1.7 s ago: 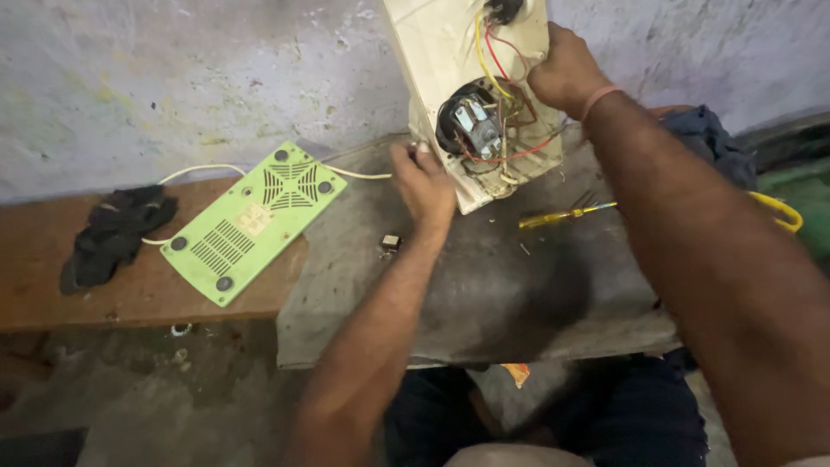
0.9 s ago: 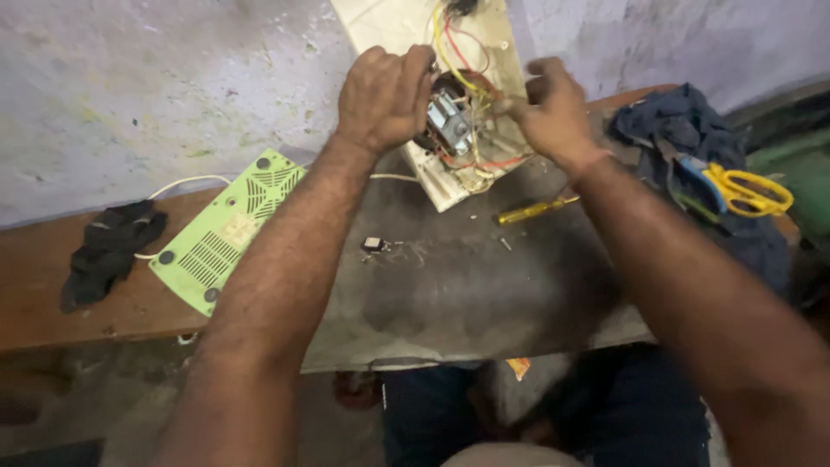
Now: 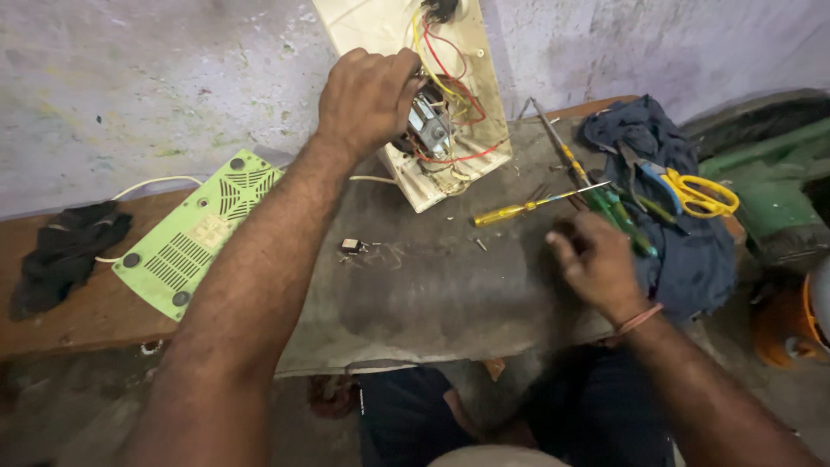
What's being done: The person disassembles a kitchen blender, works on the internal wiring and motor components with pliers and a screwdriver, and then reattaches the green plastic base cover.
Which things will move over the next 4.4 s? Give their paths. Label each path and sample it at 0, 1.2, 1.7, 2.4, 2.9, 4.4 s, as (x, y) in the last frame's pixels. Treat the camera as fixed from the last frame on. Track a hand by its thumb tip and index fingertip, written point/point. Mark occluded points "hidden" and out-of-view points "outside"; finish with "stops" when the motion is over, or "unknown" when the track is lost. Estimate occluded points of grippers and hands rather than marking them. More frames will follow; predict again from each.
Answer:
cream blender body with motor: (421, 88) (434, 102) (424, 107) stops
blue-handled pliers: (650, 175) (645, 168) (602, 179) (517, 201) (517, 205) (512, 213)
left hand: (418, 81)/(410, 70) (426, 138)/(419, 124) (442, 158)/(440, 140) (457, 181)/(457, 172) (459, 185)/(458, 177) (457, 187)/(450, 180)
right hand: (555, 242)/(566, 228) (643, 172)/(663, 173) (612, 203)/(610, 195) (552, 239)/(542, 208) (555, 245)/(542, 218) (543, 253)/(531, 224)

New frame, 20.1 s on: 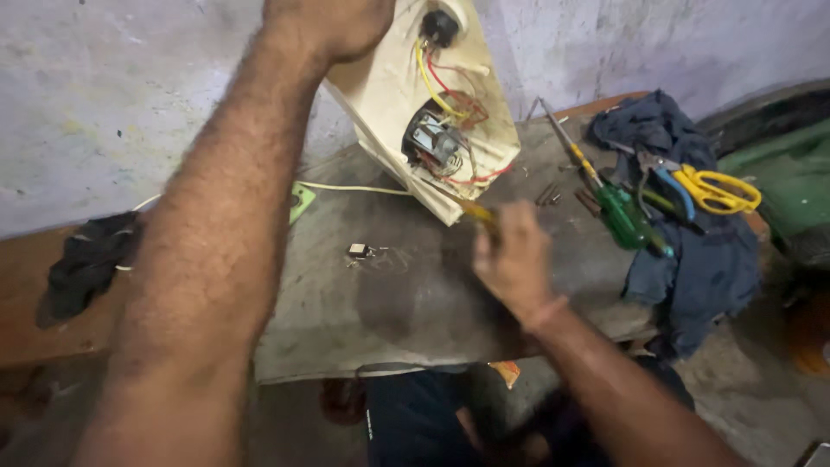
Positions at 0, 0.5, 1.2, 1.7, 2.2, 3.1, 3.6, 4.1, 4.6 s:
cream blender body with motor: hidden hidden (453, 97) (505, 95) (523, 136) (518, 133) (508, 122) stops
green plastic base cover: (298, 204) (298, 204) (298, 204) (298, 204) (298, 204) (298, 204) (298, 204) (226, 230) (220, 230)
yellow-handled screwdriver: (469, 208) (586, 207) (559, 179) (555, 197) stops
right hand: (486, 227)/(499, 214) (599, 233)/(601, 192) (555, 221)/(558, 192) (550, 221)/(560, 199) (538, 226)/(546, 198) (538, 224)/(546, 204) (544, 227)/(555, 218) stops

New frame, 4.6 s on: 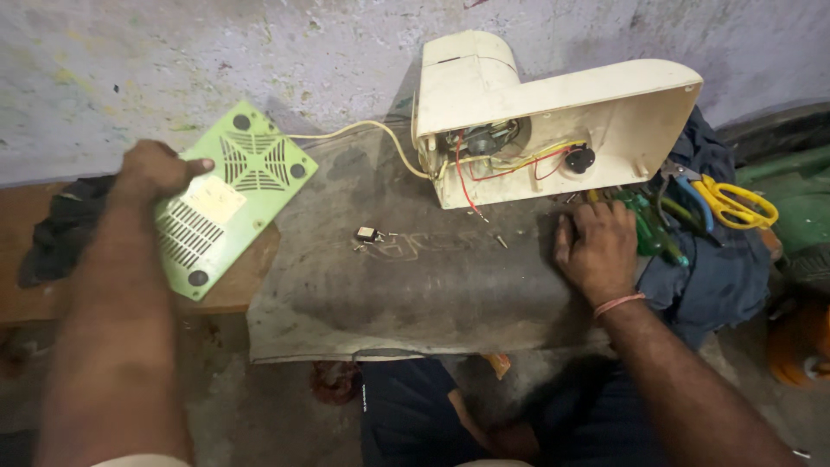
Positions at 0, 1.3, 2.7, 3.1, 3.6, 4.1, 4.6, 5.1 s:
green plastic base cover: (227, 198) (544, 222) (617, 202) (599, 195) (586, 189) (581, 188) (574, 193) (572, 191)
left hand: (209, 163)/(172, 167) (496, 177)/(513, 178) (539, 192)/(544, 169) (532, 184)/(531, 168) (532, 183)/(532, 168) (534, 183)/(532, 169) (529, 184)/(528, 170) (522, 181)/(526, 173)
right hand: (563, 223)/(569, 215) (602, 229)/(591, 199) (645, 188)/(602, 197) (652, 191)/(611, 180) (644, 190)/(605, 180) (642, 187)/(602, 177) (625, 180)/(596, 177) (619, 180)/(595, 178)

